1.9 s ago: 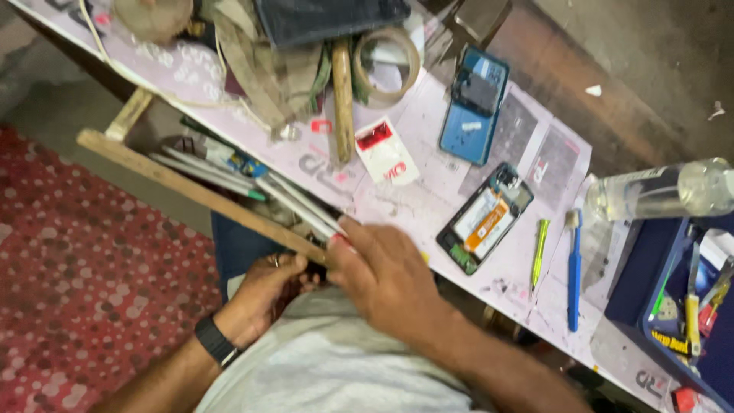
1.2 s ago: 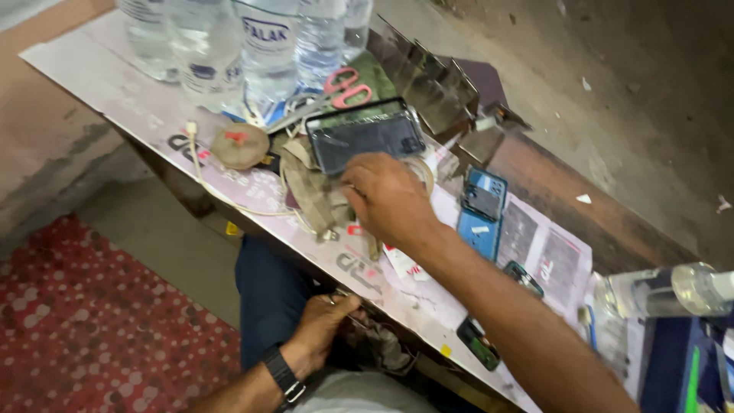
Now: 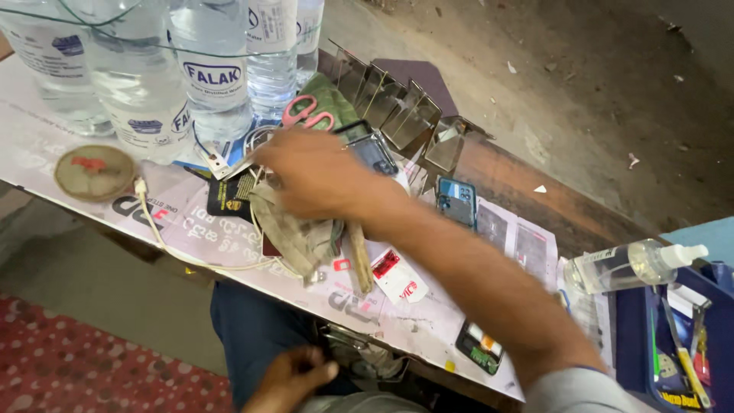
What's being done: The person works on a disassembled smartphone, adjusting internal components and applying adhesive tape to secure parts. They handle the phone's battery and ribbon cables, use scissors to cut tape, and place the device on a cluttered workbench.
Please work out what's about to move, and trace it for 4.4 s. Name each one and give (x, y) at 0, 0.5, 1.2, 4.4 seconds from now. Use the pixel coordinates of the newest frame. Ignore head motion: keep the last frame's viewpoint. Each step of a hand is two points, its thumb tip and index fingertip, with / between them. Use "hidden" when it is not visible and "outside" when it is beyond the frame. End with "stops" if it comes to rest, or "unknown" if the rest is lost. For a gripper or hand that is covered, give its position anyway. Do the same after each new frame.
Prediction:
black phone screen: (372, 154) (331, 180) (417, 163) hidden
black phone frame: (362, 138) (362, 138) (342, 159) hidden
wooden stick duster with green cloth: (333, 235) (333, 235) (333, 235) outside
left hand: (336, 367)/(324, 372) (298, 209)/(275, 186) (319, 198)/(303, 128) unknown
right hand: (282, 190)/(261, 166) (361, 190)/(340, 163) (433, 185)/(425, 161) outside

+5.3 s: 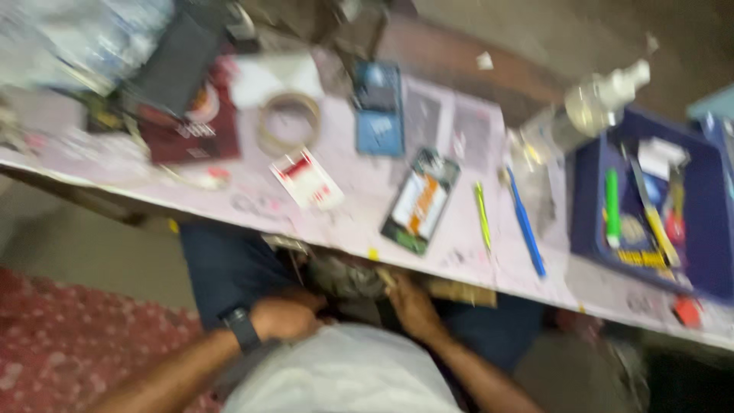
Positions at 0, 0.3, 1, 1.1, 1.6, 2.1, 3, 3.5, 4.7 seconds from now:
black phone screen: (178, 57) (178, 57) outside outside outside outside outside outside outside
pink-handled scissors: hidden hidden (220, 4) (220, 4) (189, 8) outside outside (94, 56) hidden
maroon Unix packet: (195, 120) (195, 120) (195, 120) (195, 120) (195, 120) (195, 120) (146, 53) outside (101, 10)
left hand: (329, 322)/(322, 304) (324, 333)/(324, 319) (201, 39)/outside (200, 38)/outside outside outside outside (34, 12)/outside outside
right hand: (385, 288)/(386, 279) (375, 256)/(373, 253) (395, 245)/(395, 238) (396, 228)/(394, 216) (223, 23)/(238, 21) outside (198, 53)/outside outside outside

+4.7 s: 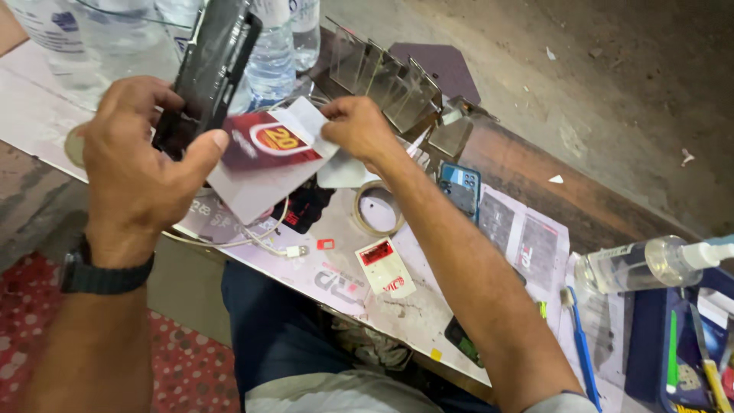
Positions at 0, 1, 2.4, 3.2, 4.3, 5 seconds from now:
black phone screen: (206, 69) (282, 137) stops
pink-handled scissors: hidden (233, 210) (215, 176) (577, 265) (569, 321) (594, 316)
maroon Unix packet: (270, 155) (306, 168) (300, 165) hidden (314, 151) (314, 151)
roll of clear tape: (378, 209) (378, 209) (378, 209) (378, 209) (359, 202) (338, 197)
left hand: (220, 136)/(174, 109) (199, 211)/(209, 190) (186, 173)/(196, 161) (418, 230)/(428, 206) (339, 226)/(338, 221) (314, 217)/(325, 212)
right hand: (323, 132)/(319, 115) (327, 119)/(332, 110) (311, 107)/(330, 95) (542, 285)/(531, 264) (517, 357)/(537, 332) (472, 360)/(472, 321)

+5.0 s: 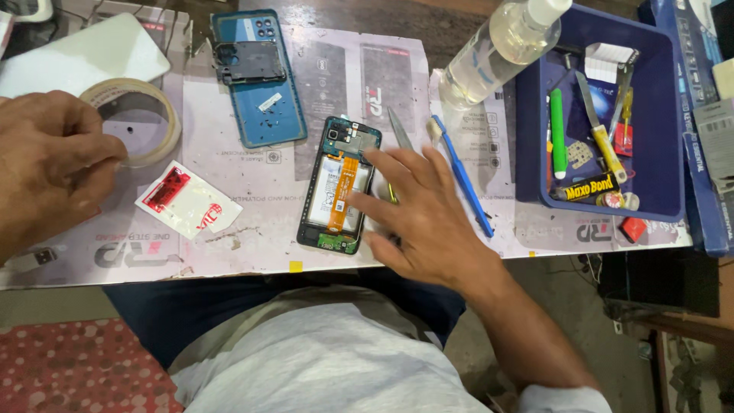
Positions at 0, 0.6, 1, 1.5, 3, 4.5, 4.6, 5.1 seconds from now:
roll of clear tape: (130, 120) (115, 106) (216, 150) (258, 176) (317, 193) (317, 190) (317, 186) (312, 227)
left hand: (111, 165)/(122, 151) (101, 159)/(108, 141) (184, 223)/(189, 200) (224, 225)/(196, 155) (263, 227)/(254, 175) (251, 207)/(243, 214) (245, 191)/(244, 195) (274, 280)/(293, 265)
right hand: (374, 239)/(358, 200) (369, 211)/(358, 167) (260, 177)/(248, 134) (294, 192)/(279, 167) (352, 215)/(347, 182) (330, 232)/(331, 212) (327, 230)/(333, 211) (337, 256)/(344, 208)

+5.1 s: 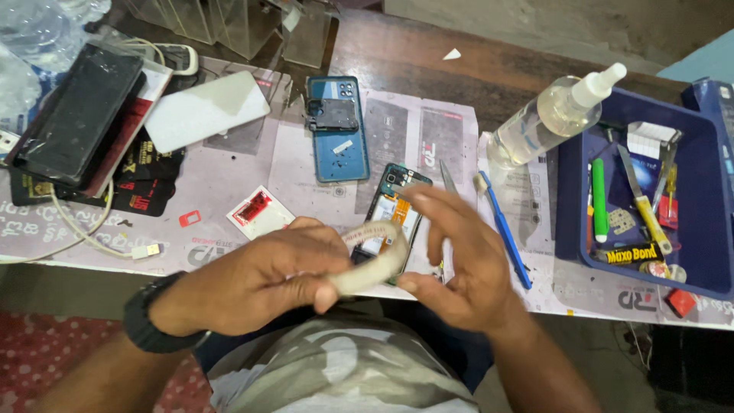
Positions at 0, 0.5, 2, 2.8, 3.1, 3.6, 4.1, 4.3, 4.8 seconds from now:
pink-handled scissors: (447, 181) (447, 181) (447, 181) (476, 227) (477, 225) (457, 293) (410, 145) (404, 261) (318, 229)
roll of clear tape: (367, 257) (376, 215) (390, 235) (371, 184) (374, 168) (365, 163) (365, 186) (320, 140) (319, 148)
left hand: (333, 297)/(348, 288) (328, 238)/(321, 208) (312, 220)/(332, 226) (293, 189)/(311, 199) (304, 181)/(318, 186) (295, 175)/(310, 188) (283, 186)/(296, 198) (239, 159)/(248, 177) (240, 170)/(244, 189)
right hand: (386, 285)/(397, 243) (374, 268)/(390, 241) (434, 248)/(416, 238) (470, 263)/(478, 252) (482, 246)/(494, 240) (491, 310)/(424, 254) (408, 189)/(431, 152) (406, 275)/(377, 243) (342, 250)/(320, 251)

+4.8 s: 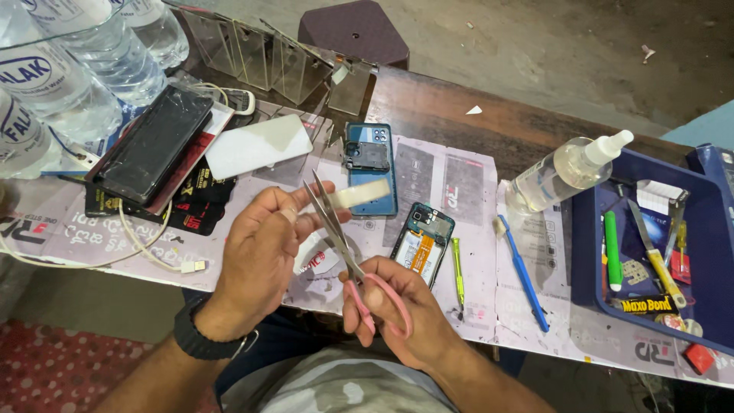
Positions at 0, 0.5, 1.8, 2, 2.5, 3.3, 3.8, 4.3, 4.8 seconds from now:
pink-handled scissors: (353, 266) (342, 254) (493, 240) stops
roll of clear tape: (360, 194) (353, 193) (286, 204) stops
small piece of clear tape: hidden hidden (381, 245) (382, 241) (407, 267) (403, 278) (402, 280) (400, 283) (401, 286)
left hand: (290, 208)/(292, 225) (284, 210)/(292, 220) (373, 252)/(369, 235) (378, 248)/(370, 226) (386, 252)/(370, 226) (383, 282)/(380, 297) (390, 301)/(387, 308) stops
right hand: (373, 288)/(350, 287) (360, 275)/(340, 278) (462, 272)/(475, 265) (415, 293)/(439, 282) (416, 277)/(423, 267) (408, 283)/(409, 272) (405, 275)/(406, 275) stops

